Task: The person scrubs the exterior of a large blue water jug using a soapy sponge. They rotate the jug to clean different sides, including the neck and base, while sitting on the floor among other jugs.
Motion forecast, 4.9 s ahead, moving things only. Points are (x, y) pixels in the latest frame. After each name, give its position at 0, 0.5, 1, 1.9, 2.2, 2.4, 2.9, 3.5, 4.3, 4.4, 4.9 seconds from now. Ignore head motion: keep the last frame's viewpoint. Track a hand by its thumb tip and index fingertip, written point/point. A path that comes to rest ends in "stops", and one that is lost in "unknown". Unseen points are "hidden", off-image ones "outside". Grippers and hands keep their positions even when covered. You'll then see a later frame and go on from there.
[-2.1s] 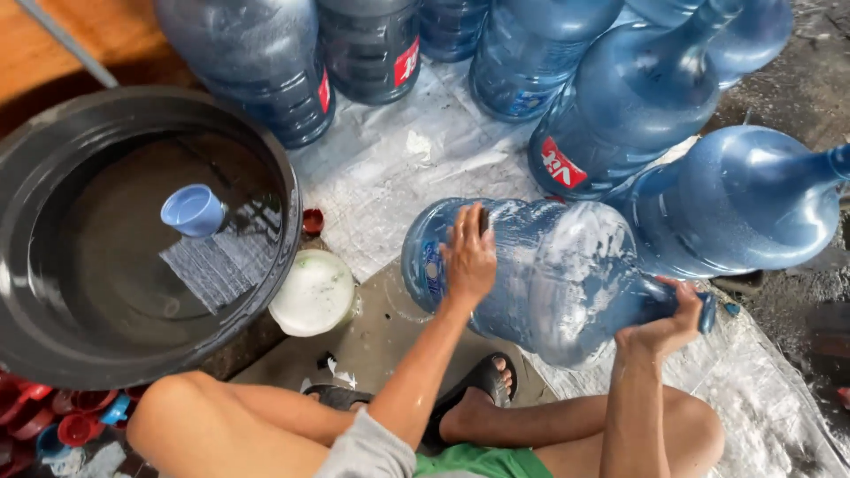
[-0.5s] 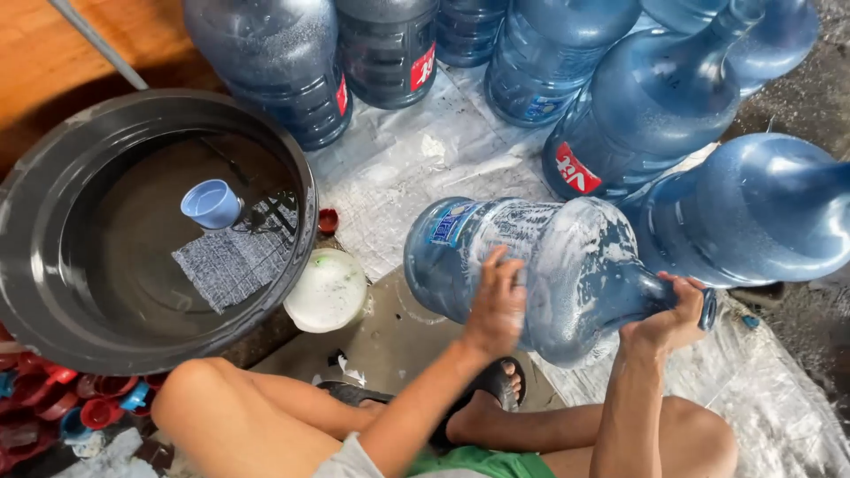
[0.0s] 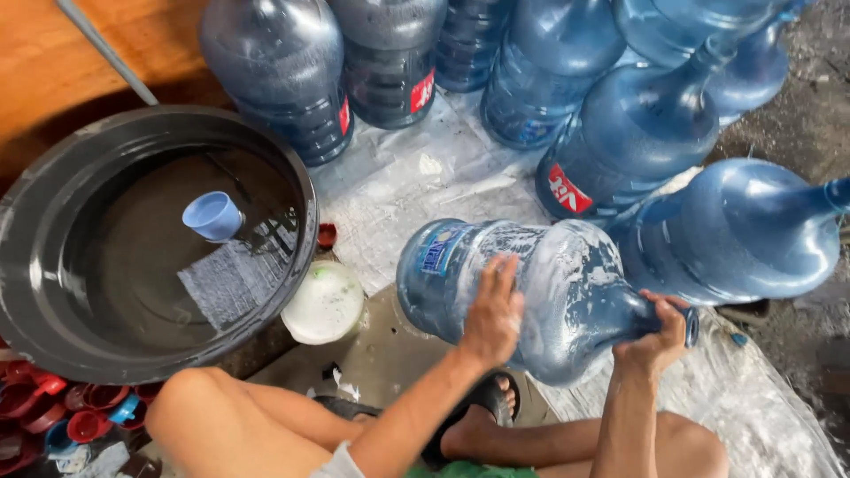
soapy blue water jug with blue label: (531, 295) (512, 314) (504, 325) (503, 306) (500, 311) (505, 303) (504, 280) (502, 296) (504, 315) (505, 315) (505, 329)
dark scrubbing sponge: (511, 281) (482, 267) (486, 262) (472, 321) (484, 252) (483, 296) (459, 296) (466, 334) (488, 221) (481, 255) (482, 246)
left hand: (519, 293)/(519, 257) (492, 269)/(493, 234) (503, 255)/(503, 230) (483, 322)/(478, 283) (494, 258)/(495, 217) (494, 300)/(488, 263) (473, 293)/(465, 261) (489, 338)/(463, 310) (497, 227)/(488, 207) (494, 259)/(482, 224) (489, 262)/(495, 232)
right hand: (666, 307)/(670, 304) (638, 321)/(643, 303) (636, 341)/(636, 316) (644, 301)/(635, 290) (645, 308)/(651, 299) (644, 310)/(654, 298) (631, 278)/(630, 277) (625, 254)/(644, 260) (617, 284)/(631, 275) (625, 278)/(643, 275) (621, 297)/(633, 285)

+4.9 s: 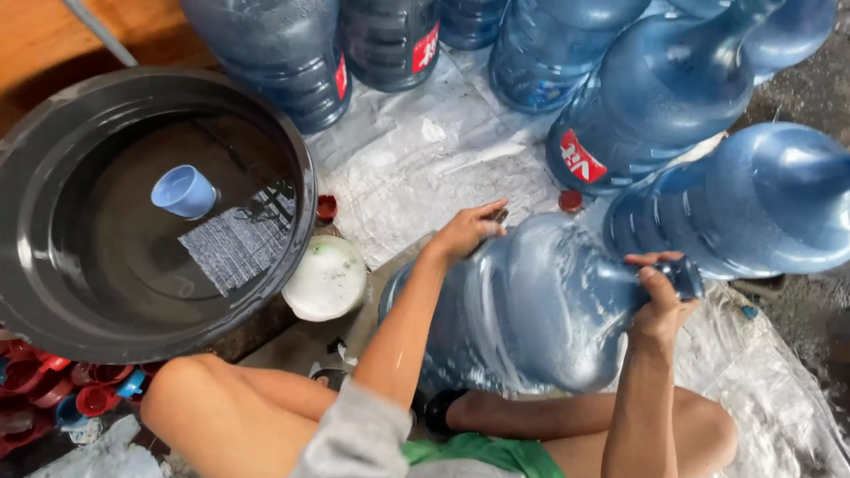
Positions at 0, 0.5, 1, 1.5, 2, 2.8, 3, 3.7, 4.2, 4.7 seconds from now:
soapy blue water jug with blue label: (518, 305) (515, 297) (524, 260) (510, 268) (508, 256) (490, 271) (506, 316) (498, 251) (503, 259) (512, 281)
dark scrubbing sponge: (495, 216) (491, 207) (490, 184) (500, 177) (495, 172) (469, 284) (478, 274) (467, 219) (465, 194) (475, 194)
left hand: (503, 234)/(510, 201) (497, 222)/(505, 197) (507, 185)/(489, 152) (503, 172)/(501, 154) (499, 181)/(493, 145) (478, 297)/(460, 261) (485, 285)/(478, 244) (476, 231)/(467, 188) (472, 207)/(471, 168) (481, 198)/(477, 176)
right hand: (647, 275)/(660, 262) (635, 263)/(650, 253) (660, 236)/(684, 264) (631, 233)/(658, 237) (635, 236)/(663, 241) (610, 233)/(640, 224) (630, 248)/(655, 246) (637, 224)/(670, 242) (649, 237)/(650, 231) (660, 274)/(666, 260)

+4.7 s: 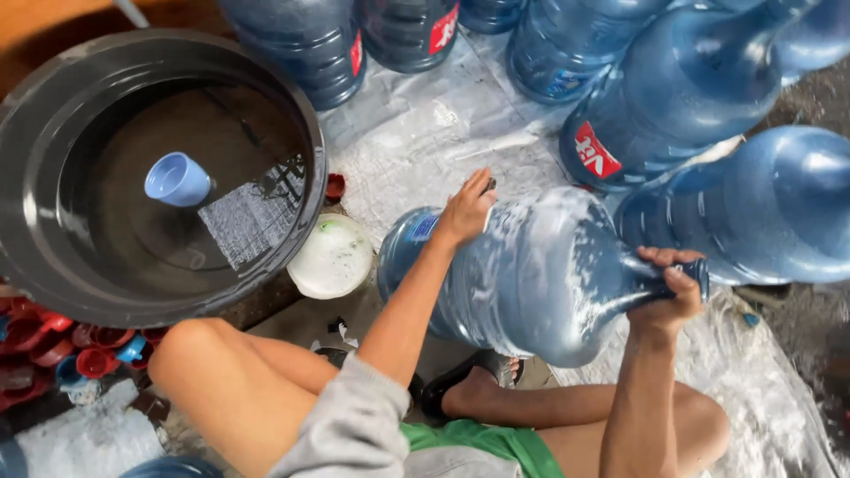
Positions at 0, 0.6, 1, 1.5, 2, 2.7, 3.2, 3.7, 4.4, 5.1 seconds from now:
soapy blue water jug with blue label: (521, 276) (524, 282) (520, 293) (514, 294) (523, 283) (519, 310) (520, 291) (490, 288) (493, 281) (521, 240)
dark scrubbing sponge: (487, 187) (479, 211) (501, 229) (503, 218) (523, 255) (516, 236) (472, 227) (318, 448) (335, 305) (340, 258)
left hand: (493, 191)/(490, 170) (490, 221)/(480, 188) (516, 222)/(513, 198) (507, 230)/(518, 200) (529, 267)/(534, 222) (515, 239)/(523, 209) (477, 236)/(471, 202) (384, 315)/(394, 363) (418, 407)/(411, 403) (354, 269)/(343, 257)
right hand: (672, 276)/(679, 262) (682, 294)/(686, 279) (678, 304)/(677, 282) (649, 278)/(679, 299) (702, 291)/(696, 284) (667, 315)/(678, 303) (674, 270)/(670, 261) (642, 259)/(630, 264) (624, 290)/(622, 312) (514, 212)/(522, 192)

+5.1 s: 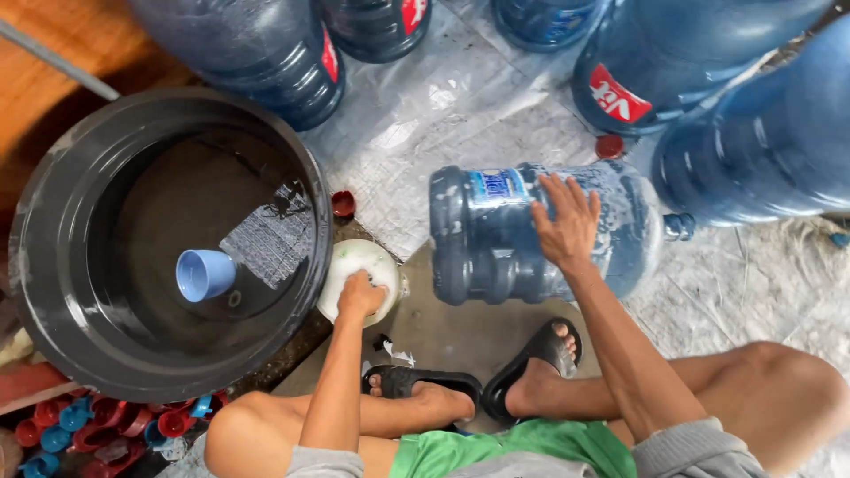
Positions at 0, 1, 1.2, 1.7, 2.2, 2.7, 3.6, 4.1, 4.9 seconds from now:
soapy blue water jug with blue label: (547, 232) (554, 234) (564, 227) (552, 236) (554, 233) (558, 226) (557, 242) (563, 252) (571, 274)
dark scrubbing sponge: (365, 280) (435, 192) (470, 261) (456, 256) (443, 224) (449, 220) (443, 221) (444, 197) (475, 291)
left hand: (381, 289)/(368, 278) (455, 208)/(437, 179) (490, 257)/(471, 214) (478, 257)/(462, 218) (465, 238)/(445, 199) (471, 232)/(451, 200) (465, 233)/(446, 196) (468, 221)/(443, 184) (490, 300)/(482, 253)
right hand: (533, 203)/(537, 178) (534, 221)/(535, 195) (536, 219)/(537, 193) (531, 224)/(533, 199) (528, 223)/(530, 198) (520, 206)/(520, 183) (528, 220)/(531, 198) (544, 257)/(547, 236) (551, 293)/(559, 269)

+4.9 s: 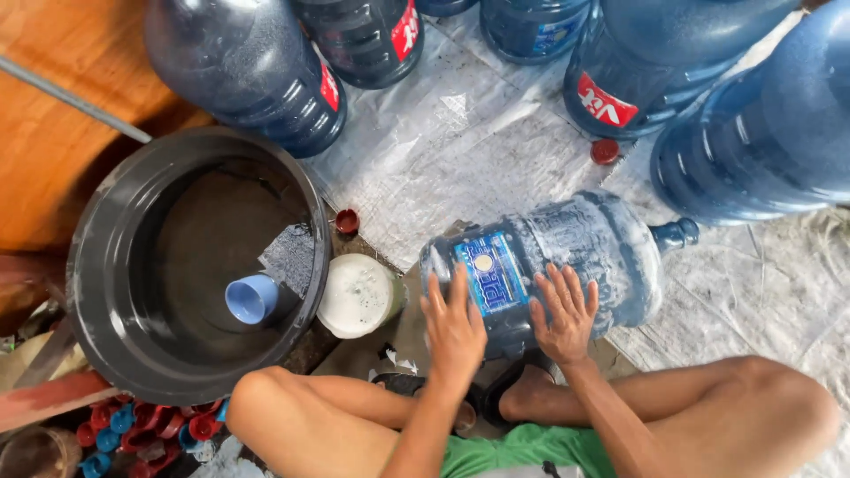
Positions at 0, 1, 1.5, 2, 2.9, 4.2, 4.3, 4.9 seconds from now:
soapy blue water jug with blue label: (545, 275) (550, 294) (546, 268) (540, 274) (543, 283) (518, 274) (517, 277) (541, 290)
dark scrubbing sponge: (452, 295) (431, 305) (439, 332) (428, 299) (446, 254) (422, 306) (421, 300) (418, 281)
left hand: (467, 302)/(456, 258) (474, 318)/(407, 280) (468, 331)/(418, 300) (455, 294)/(414, 265) (460, 259)/(443, 226) (433, 299)/(413, 268) (435, 298)/(412, 266) (467, 297)/(416, 256)
right hand: (529, 294)/(534, 271) (674, 225)/(658, 256) (656, 228)/(676, 233) (459, 269)/(468, 238) (487, 284)/(483, 257) (473, 260)/(475, 239) (475, 264)/(476, 242) (657, 250)/(693, 245)

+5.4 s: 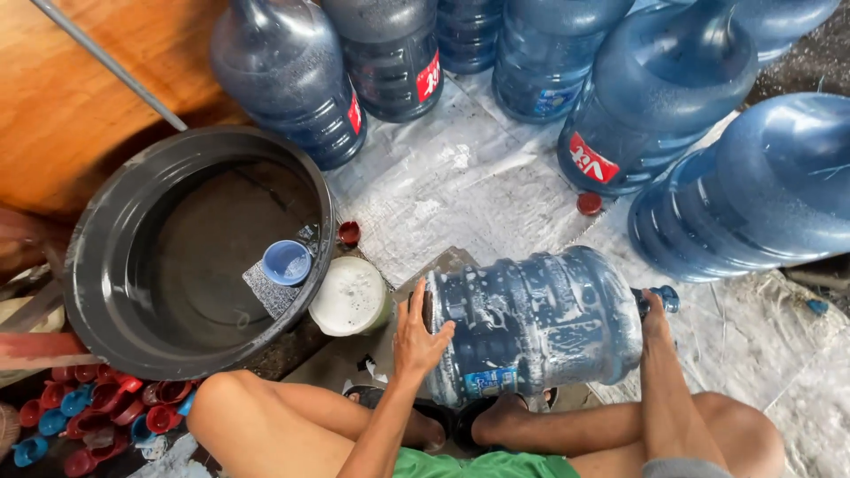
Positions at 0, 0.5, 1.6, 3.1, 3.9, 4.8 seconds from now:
soapy blue water jug with blue label: (534, 324) (538, 296) (520, 307) (551, 314) stops
dark scrubbing sponge: (424, 308) (450, 330) (434, 320) (412, 309) (475, 309) (417, 278)
left hand: (450, 325)/(422, 280) (466, 337)/(447, 300) (451, 319)/(440, 289) (437, 334)/(409, 277) (496, 308)/(446, 265) (448, 274)/(416, 259)
right hand: (642, 281)/(638, 283) (687, 274)/(690, 276) (674, 294)/(688, 299) (720, 298)/(719, 307) (714, 297)/(722, 296) (709, 299)/(721, 295)

